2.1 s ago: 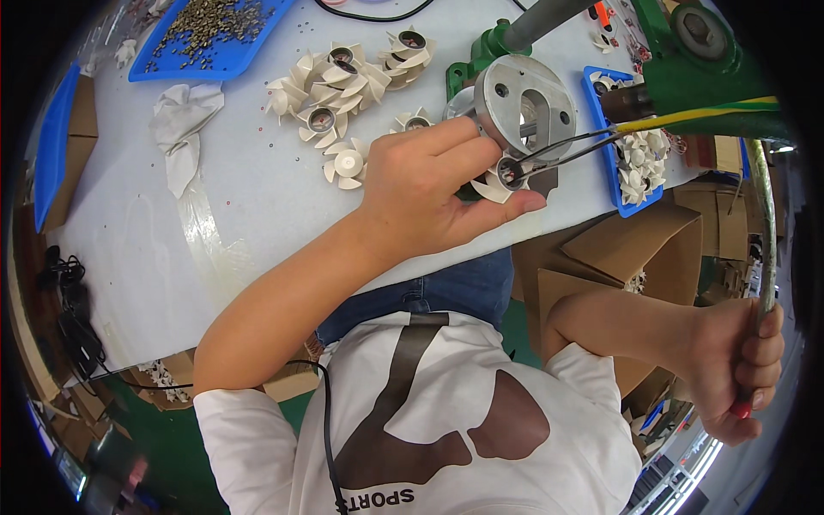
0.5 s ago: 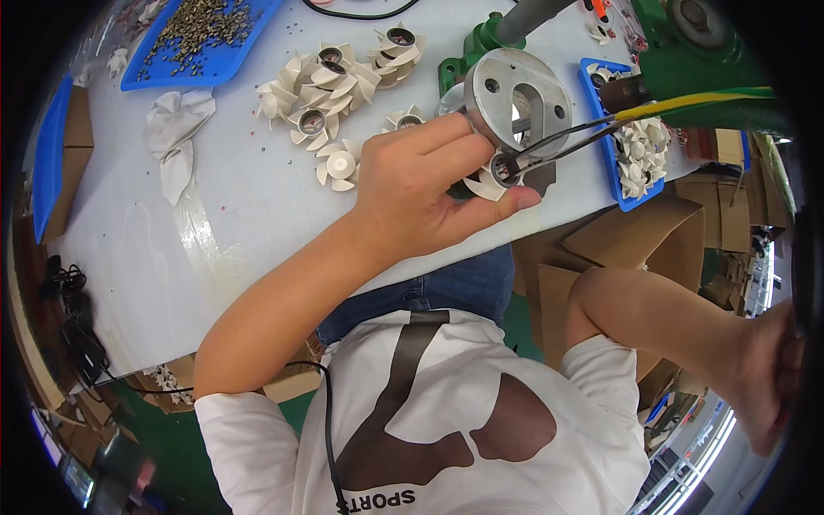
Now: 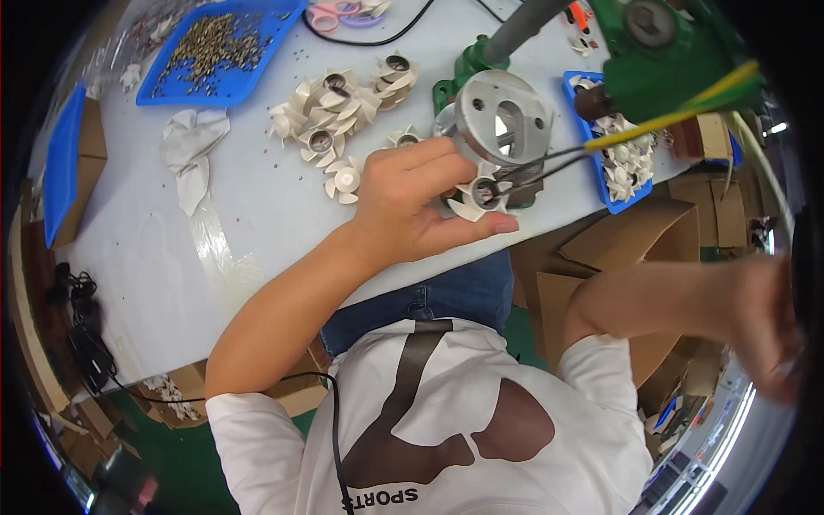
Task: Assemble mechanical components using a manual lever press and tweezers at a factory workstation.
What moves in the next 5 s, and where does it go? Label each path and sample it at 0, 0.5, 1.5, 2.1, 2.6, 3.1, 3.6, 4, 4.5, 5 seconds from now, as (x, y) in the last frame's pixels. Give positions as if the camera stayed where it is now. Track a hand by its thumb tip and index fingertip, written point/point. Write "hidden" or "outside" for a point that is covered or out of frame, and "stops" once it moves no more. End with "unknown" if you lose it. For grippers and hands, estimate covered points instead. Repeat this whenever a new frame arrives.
white plastic fan impeller: (482, 193) (467, 195) (368, 142) hidden hidden (386, 145) stops
white plastic fan impeller: hidden hidden hidden hidden (634, 125) (492, 210) (469, 221) (465, 218) (469, 214) (486, 218)
metal press lever with red tip: hidden (747, 94) hidden (634, 15) (634, 15) hidden hidden hidden hidden hidden
metal tweezers on yellow-green wire: (541, 169) (517, 160) (606, 168) (578, 122) (578, 122) (578, 122) (578, 122) (578, 122) (579, 131) (560, 190)
left hand: (503, 224)/(461, 192) (495, 243)/(445, 194) (398, 126)/(384, 105) (418, 144)/(408, 135) (463, 199)/(455, 176) (492, 237)/(487, 179) (485, 251)/(472, 191) (483, 243)/(457, 200) (496, 242)/(453, 203) (515, 251)/(461, 214)

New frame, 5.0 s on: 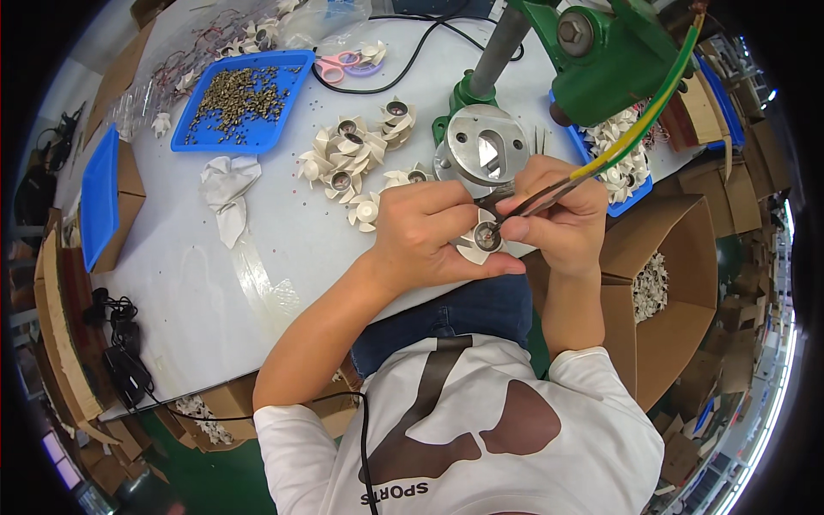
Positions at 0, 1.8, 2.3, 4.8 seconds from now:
white plastic fan impeller: (485, 236) (485, 212) (481, 200) (481, 199)
metal press lever with red tip: hidden (750, 135) (724, 179) hidden
metal tweezers on yellow-green wire: (534, 202) (525, 185) (524, 170) (521, 163)
left hand: (514, 262)/(464, 234) (509, 225)/(464, 218) (507, 209)/(461, 205) (509, 210)/(465, 201)

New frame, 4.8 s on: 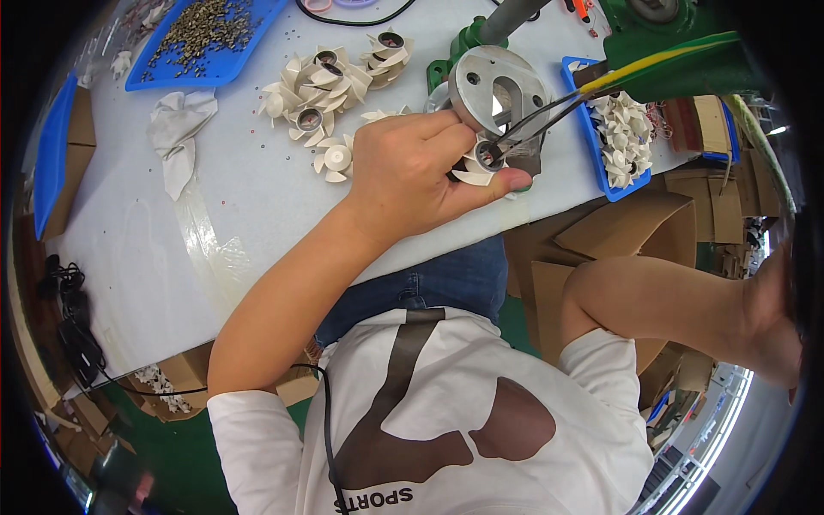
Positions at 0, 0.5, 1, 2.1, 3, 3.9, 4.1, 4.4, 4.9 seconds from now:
white plastic fan impeller: (487, 154) (487, 177) (467, 191) (470, 198) (370, 77) (356, 61) stops
white plastic fan impeller: hidden hidden hidden hidden (608, 90) (528, 197) (490, 207) (474, 208) (465, 196)
metal press lever with red tip: hidden (770, 172) hidden hidden outside hidden hidden hidden hidden
metal tweezers on yellow-green wire: (538, 121) (544, 149) (527, 147) (616, 148) (584, 104) stops
left hand: (511, 174)/(459, 157) (509, 193)/(445, 181) (502, 243)/(424, 195) (496, 215)/(475, 147) (396, 83)/(383, 54) (508, 230)/(495, 164) (510, 249)/(495, 173) (500, 251)/(474, 188) (496, 233)/(451, 184)

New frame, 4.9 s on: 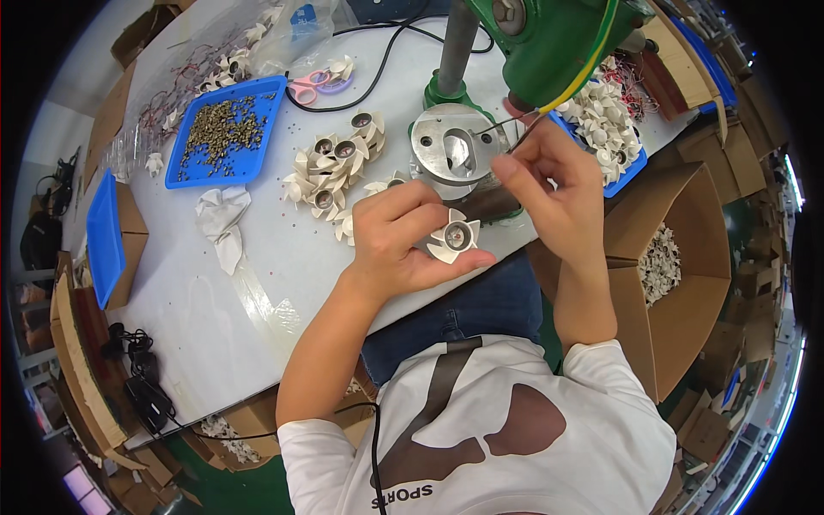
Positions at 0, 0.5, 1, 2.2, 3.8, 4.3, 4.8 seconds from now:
white plastic fan impeller: (457, 236) (461, 234) (465, 232) (467, 230) (436, 215) (457, 222) (476, 217)
metal tweezers on yellow-green wire: (518, 130) (527, 190) (508, 201) (498, 193) (472, 177) (492, 185) (508, 186)
left hand: (490, 260)/(444, 228) (497, 261)/(445, 229) (506, 260)/(446, 227) (508, 255)/(457, 217) (483, 228)/(432, 194) (475, 239)/(446, 211) (476, 232)/(459, 207)
right hand: (498, 172)/(507, 162) (499, 232)/(502, 192) (476, 239)/(509, 215) (467, 236)/(502, 211) unknown

